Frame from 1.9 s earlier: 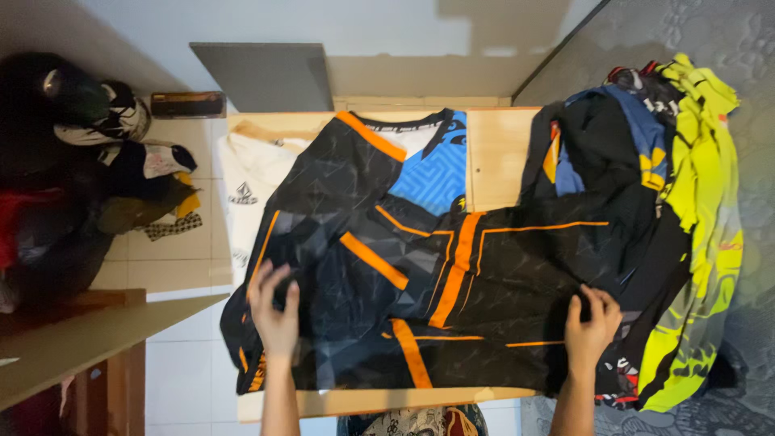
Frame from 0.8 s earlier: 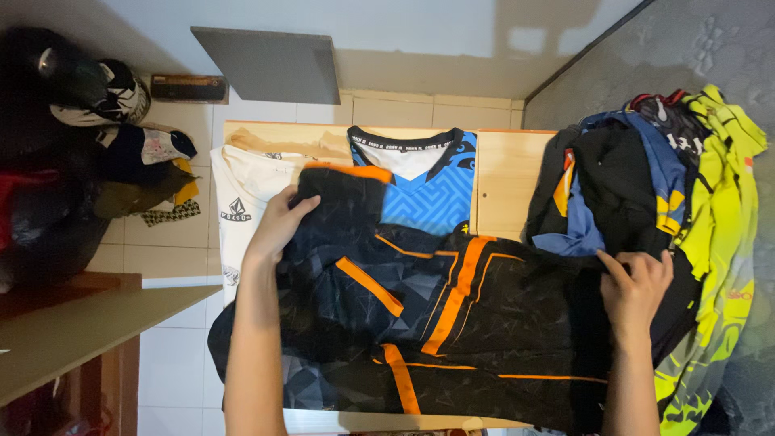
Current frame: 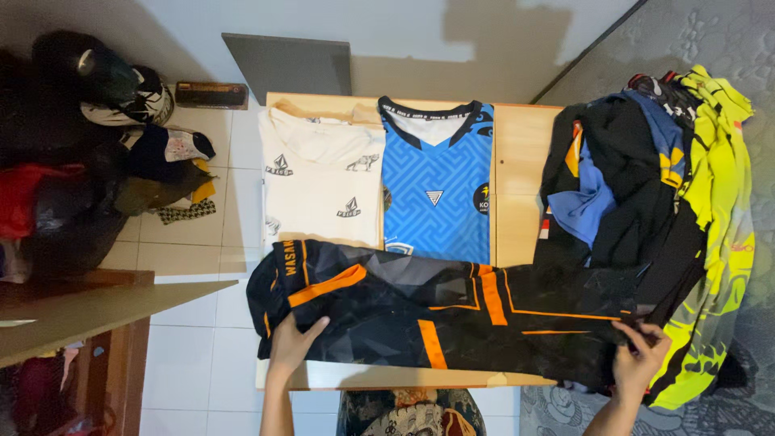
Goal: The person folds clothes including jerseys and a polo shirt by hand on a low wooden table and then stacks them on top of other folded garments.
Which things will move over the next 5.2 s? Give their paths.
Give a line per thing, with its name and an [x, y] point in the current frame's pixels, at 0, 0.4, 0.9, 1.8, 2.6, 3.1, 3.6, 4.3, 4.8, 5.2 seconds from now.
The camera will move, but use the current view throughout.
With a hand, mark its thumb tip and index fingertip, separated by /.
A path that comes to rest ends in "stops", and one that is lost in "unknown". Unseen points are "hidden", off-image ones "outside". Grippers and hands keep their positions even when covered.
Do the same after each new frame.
black and orange polo shirt: [438, 315] [442, 310] [432, 306] [427, 309] [428, 314] [430, 310] [438, 307] [431, 312] [436, 306] [430, 302]
left hand: [324, 321]/[314, 310] [315, 312]/[314, 313] [316, 312]/[318, 309] [320, 311]/[319, 299] [291, 239]/[280, 235] [309, 335]/[297, 331] [313, 325]/[304, 321] [314, 314]/[310, 280] [322, 325]/[300, 284] [410, 333]/[414, 305]
right hand: [618, 340]/[620, 321] [624, 354]/[624, 329] [366, 310]/[374, 294] [386, 325]/[384, 305] [369, 325]/[356, 303] [387, 327]/[398, 315] [392, 318]/[384, 298] [383, 302]/[375, 270] [442, 308]/[453, 288] [528, 342]/[547, 328]

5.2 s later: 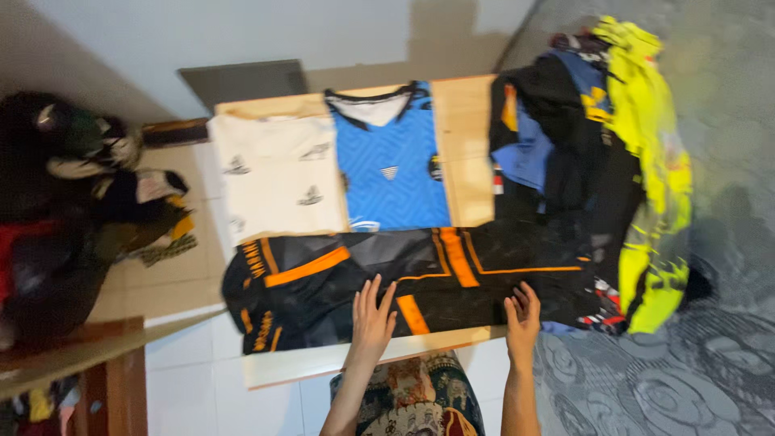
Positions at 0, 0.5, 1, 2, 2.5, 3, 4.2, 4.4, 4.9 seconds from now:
black and orange polo shirt: [409, 281] [406, 297] [416, 286] [406, 286] [411, 287] [417, 289] [408, 280] [410, 281] [374, 287]
left hand: [394, 312]/[393, 284] [448, 307]/[453, 288] [415, 250]/[414, 240] [399, 234]/[389, 232] [403, 235]/[396, 231] [410, 236]/[398, 235] [463, 267]/[449, 247] [462, 275]/[469, 257] [414, 295]/[411, 271]
right hand: [508, 301]/[523, 286] [579, 317]/[587, 304] [567, 234]/[582, 232] [557, 267]/[579, 263] [557, 262]/[579, 249] [576, 267]/[581, 245] [570, 273]/[569, 255] [539, 273]/[539, 256] [466, 303]/[463, 267]

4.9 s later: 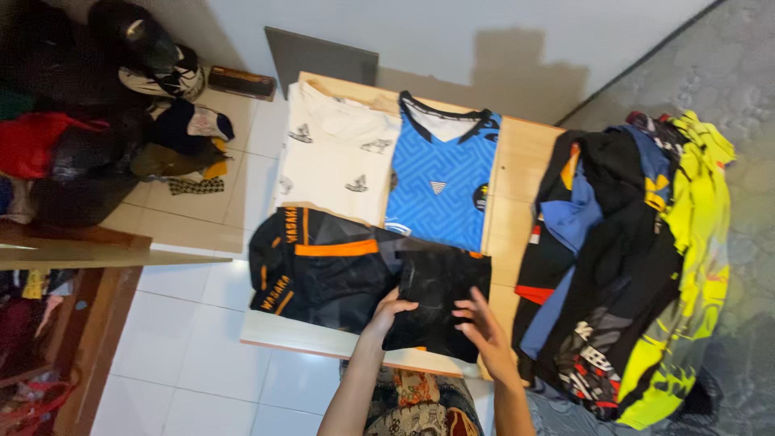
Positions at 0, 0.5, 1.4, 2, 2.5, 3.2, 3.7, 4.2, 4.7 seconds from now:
black and orange polo shirt: [375, 285] [350, 280] [350, 281] [366, 300] [419, 313] [468, 364] [493, 369] [515, 197] [436, 198]
left hand: [412, 304]/[416, 280] [306, 282]/[309, 261] [314, 276]/[317, 266] [337, 291]/[393, 301] [399, 333]/[405, 334] [417, 363]/[422, 350] [425, 376]/[429, 335] [439, 244]/[445, 198] [383, 258]/[372, 243]
right hand: [462, 329]/[469, 292] [445, 312]/[456, 286] [436, 308]/[447, 294] [425, 381]/[415, 350] [497, 333]/[503, 323] [522, 394]/[509, 355] [550, 375]/[537, 342] [572, 258]/[570, 232] [470, 271]/[478, 253]

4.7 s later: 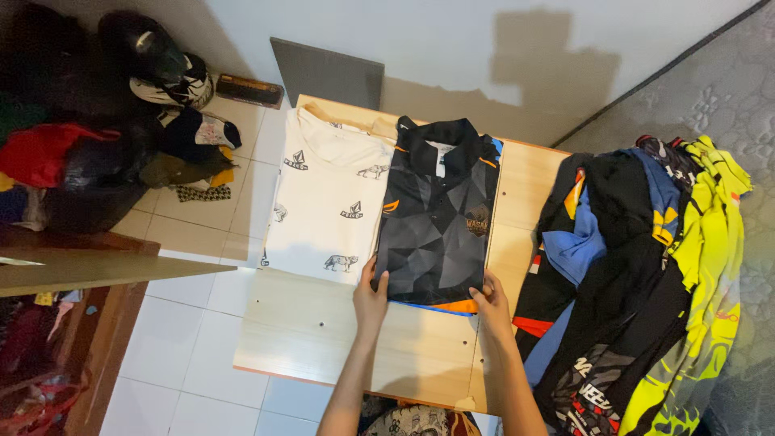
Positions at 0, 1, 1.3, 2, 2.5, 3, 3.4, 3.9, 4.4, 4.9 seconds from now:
neon yellow and black jersey: [708, 285] [708, 285] [708, 285] [708, 285] [708, 285] [702, 307] [697, 291] [611, 352] [524, 308] [500, 327]
left hand: [384, 275]/[374, 259] [381, 284]/[376, 264] [383, 287]/[390, 274] [495, 348]/[510, 339] [552, 372]/[569, 356] [552, 377]/[569, 361] [548, 371]/[559, 360] [553, 341]/[548, 313] [473, 280]/[483, 244] [384, 287]/[381, 272]
right hand: [472, 290]/[481, 271] [461, 296]/[459, 283] [457, 311]/[459, 294] [525, 358]/[529, 359] [550, 371]/[554, 371] [615, 389]/[637, 393] [648, 398]/[648, 399] outside [604, 435]/[614, 409] [715, 435]/[717, 428]

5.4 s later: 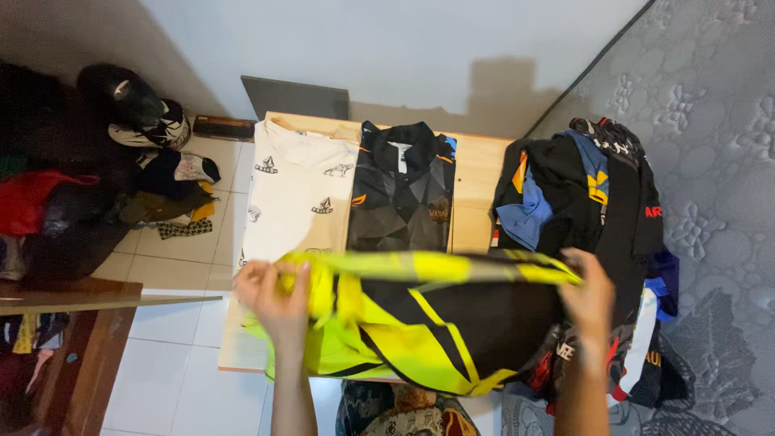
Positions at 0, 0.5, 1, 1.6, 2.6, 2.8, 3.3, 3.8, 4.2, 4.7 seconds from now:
neon yellow and black jersey: [406, 317] [401, 315] [395, 318] [394, 319] [406, 318] [400, 284] [373, 283] [407, 273] [403, 278] [404, 280]
left hand: [307, 269]/[289, 272] [365, 288]/[348, 256] [348, 293]/[339, 256] [334, 282]/[330, 269] [252, 274]/[247, 259] [266, 203]/[267, 196] [204, 276]/[176, 251] [305, 388]/[303, 369] [268, 293]/[253, 281] [331, 404]/[322, 345]
right hand: [562, 276]/[568, 254] [502, 296]/[508, 288] [506, 339]/[517, 338] [502, 339]/[510, 335] [594, 323]/[593, 306] [603, 235]/[602, 230] [690, 242]/[690, 244] [599, 307]/[589, 310] [553, 289]/[556, 281] [500, 405]/[493, 353]

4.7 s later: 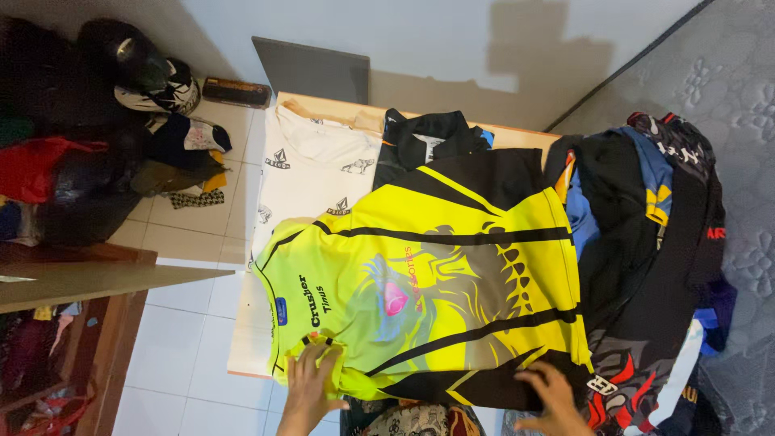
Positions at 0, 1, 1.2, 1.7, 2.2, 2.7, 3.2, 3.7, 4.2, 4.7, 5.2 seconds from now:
neon yellow and black jersey: [424, 285] [424, 244] [420, 252] [419, 261] [426, 268] [419, 266] [420, 266] [421, 267] [424, 265] [435, 247] [467, 266]
left hand: [342, 407]/[335, 348] [244, 225]/[245, 209] [263, 261]/[272, 255] [297, 331]/[299, 324] [247, 312]/[259, 306] [256, 320]/[267, 317] [264, 324]/[268, 322] [257, 329]/[258, 324] [262, 329]/[269, 328] [194, 275]/[199, 266] [163, 223]/[135, 199]
right hand: [515, 425]/[513, 371] [612, 246]/[588, 241] [583, 287]/[588, 267] [592, 313]/[594, 310] [632, 303]/[634, 301] [582, 319]/[602, 315] [579, 321]/[598, 325] [597, 321]/[607, 322] [593, 333]/[598, 322] [679, 301]/[679, 291] outside

